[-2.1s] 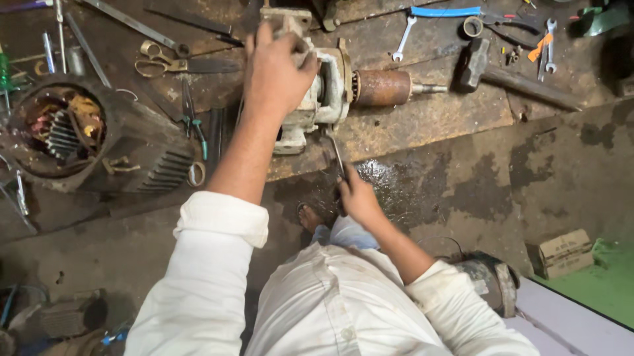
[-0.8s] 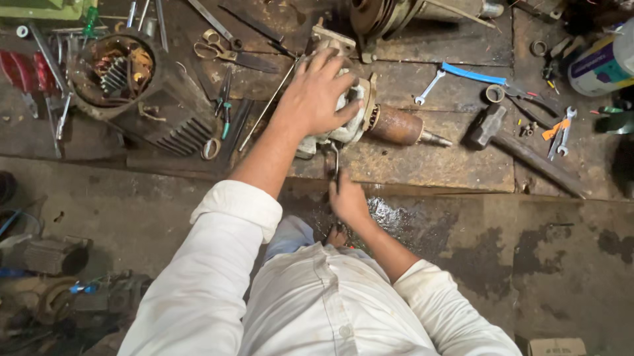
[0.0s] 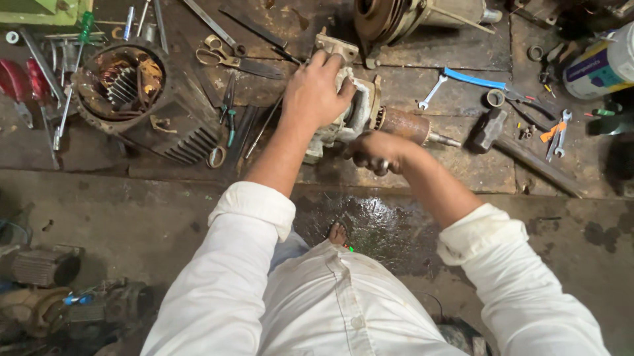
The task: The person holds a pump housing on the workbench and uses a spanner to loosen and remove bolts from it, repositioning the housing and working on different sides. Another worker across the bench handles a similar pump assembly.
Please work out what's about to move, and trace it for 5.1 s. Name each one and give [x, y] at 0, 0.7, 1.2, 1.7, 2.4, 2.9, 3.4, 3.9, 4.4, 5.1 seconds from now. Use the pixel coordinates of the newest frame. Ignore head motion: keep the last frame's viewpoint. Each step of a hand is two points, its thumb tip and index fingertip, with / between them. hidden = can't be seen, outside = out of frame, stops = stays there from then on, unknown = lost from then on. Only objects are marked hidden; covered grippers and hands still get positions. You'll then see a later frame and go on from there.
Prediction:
dark offset ring spanner: [361, 158] [339, 178] [350, 177] [367, 162] [339, 173] [364, 170] [341, 178] [357, 181] [369, 155] [350, 178]
right hand: [351, 148]/[349, 159] [329, 185]/[342, 172] [342, 174]/[347, 169] [343, 150]/[348, 159] [331, 169]/[340, 165] [341, 161]/[340, 171] [330, 170]/[341, 169] [345, 173]/[346, 171] [348, 149]/[345, 160] [343, 162]/[351, 159]

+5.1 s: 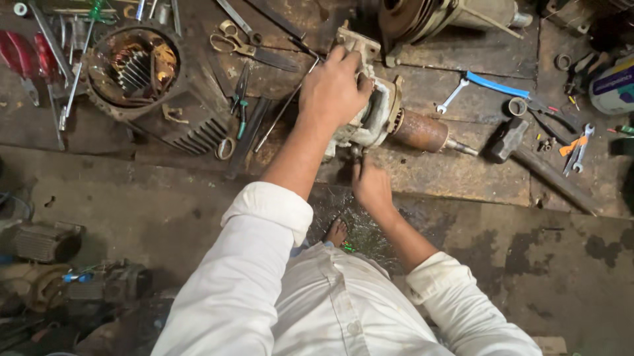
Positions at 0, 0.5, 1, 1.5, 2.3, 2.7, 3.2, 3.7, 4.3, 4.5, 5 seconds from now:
dark offset ring spanner: [359, 178] [369, 182] [345, 182] [367, 188] [349, 180] [348, 179] [366, 190] [371, 183] [347, 174] stops
right hand: [353, 162]/[361, 159] [356, 155]/[353, 161] [337, 163]/[354, 159] [353, 161]/[361, 162] [344, 165]/[356, 155] [342, 167]/[350, 164] [357, 158]/[358, 168] [361, 164]/[356, 165] [347, 141]/[343, 149] stops

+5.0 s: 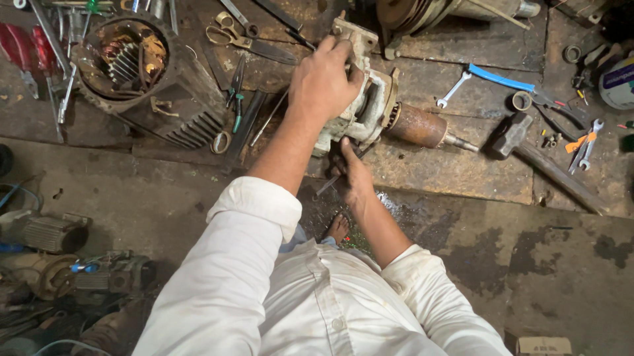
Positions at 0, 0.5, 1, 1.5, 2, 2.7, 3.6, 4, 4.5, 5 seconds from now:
pale pump housing with rusty rotor: [362, 102] [361, 100] [356, 102] [354, 101] [348, 101] [353, 106] [353, 138] [363, 131] [368, 100] [366, 108]
dark offset ring spanner: [346, 170] [344, 176] [378, 194] [393, 194] [562, 167] [408, 128] [390, 145] [396, 171] [410, 136] [395, 114]
small metal bolt: [342, 140] [348, 144] [370, 167] [383, 168] hidden hidden hidden hidden hidden hidden
left hand: [357, 71]/[345, 48] [357, 71]/[346, 50] [355, 70]/[345, 49] [347, 68]/[337, 51] [342, 67]/[332, 54] [321, 41]/[311, 39] [343, 35]/[341, 49] [358, 54]/[340, 75] [337, 38]/[343, 12] [377, 55]/[352, 36]
right hand: [344, 137]/[340, 148] [349, 144]/[343, 142] [370, 175]/[373, 164] [385, 176]/[384, 168] [544, 142]/[566, 131] [398, 118]/[404, 110] [373, 135]/[382, 139] [376, 165]/[384, 158] [398, 132]/[396, 121] [387, 102]/[393, 94]

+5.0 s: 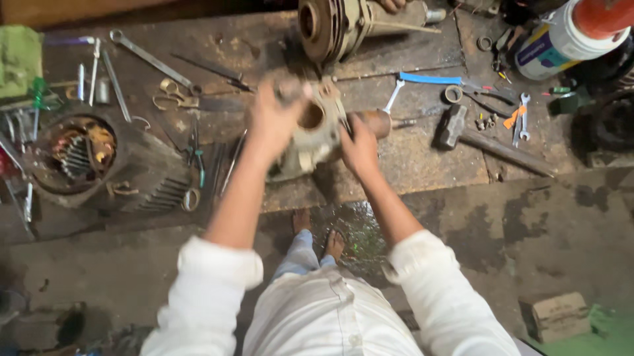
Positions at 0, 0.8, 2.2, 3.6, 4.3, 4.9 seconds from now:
pale pump housing with rusty rotor: [319, 133] [326, 176] [309, 138] stops
dark offset ring spanner: [349, 131] [363, 204] [357, 149] [335, 161] [339, 168] [356, 150]
left hand: [313, 88]/[287, 76] [337, 254]/[346, 248] [313, 109]/[312, 96] [320, 113]/[316, 114] stops
right hand: [337, 123]/[342, 113] [355, 204]/[363, 199] [362, 162]/[360, 147] [355, 163]/[385, 139] [336, 185]/[344, 178] [356, 156]/[364, 152]

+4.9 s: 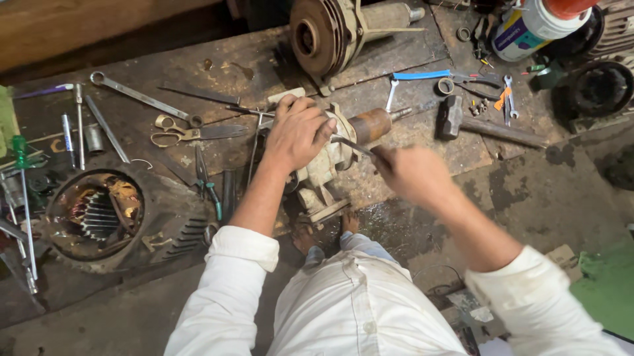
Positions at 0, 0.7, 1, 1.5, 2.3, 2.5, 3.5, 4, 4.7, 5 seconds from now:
dark offset ring spanner: [371, 154] [368, 148] [353, 177] [350, 175] [362, 125] [368, 153] [366, 160] [356, 127] [347, 172] [370, 152]
left hand: [334, 122]/[322, 125] [333, 128]/[323, 132] [334, 125]/[326, 127] [333, 126]/[324, 127] [333, 122]/[325, 122] [334, 123]/[326, 124] [334, 122]/[337, 115] [331, 124]/[325, 121] [333, 124]/[325, 125] [334, 124]/[330, 118]
right hand: [374, 160]/[378, 156] [383, 159]/[392, 157] [356, 202]/[359, 195] [348, 185]/[351, 174] [374, 123]/[381, 125] [376, 163]/[379, 144] [368, 168]/[372, 170] [359, 130]/[374, 125] [349, 177]/[352, 174] [371, 159]/[378, 161]

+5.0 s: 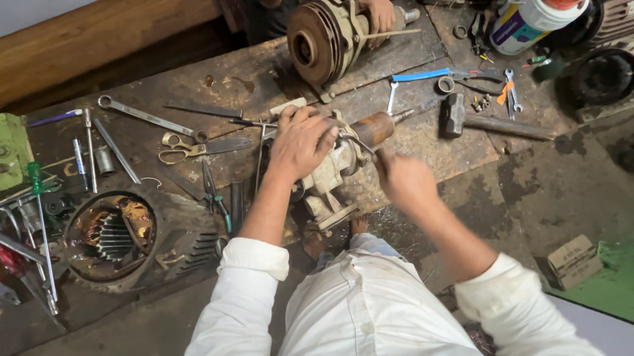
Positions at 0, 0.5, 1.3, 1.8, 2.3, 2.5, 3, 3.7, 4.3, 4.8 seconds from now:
dark offset ring spanner: [374, 155] [357, 129] [358, 171] [358, 135] [355, 177] [354, 176] [374, 154] [365, 155] [353, 175] [367, 162]
right hand: [376, 162]/[384, 164] [378, 128]/[378, 125] [357, 174]/[360, 168] [364, 149]/[372, 137] [352, 176]/[357, 176] [353, 179]/[357, 170] [374, 157]/[385, 161] [370, 159]/[372, 153] [350, 179]/[354, 171] [366, 167]/[367, 170]

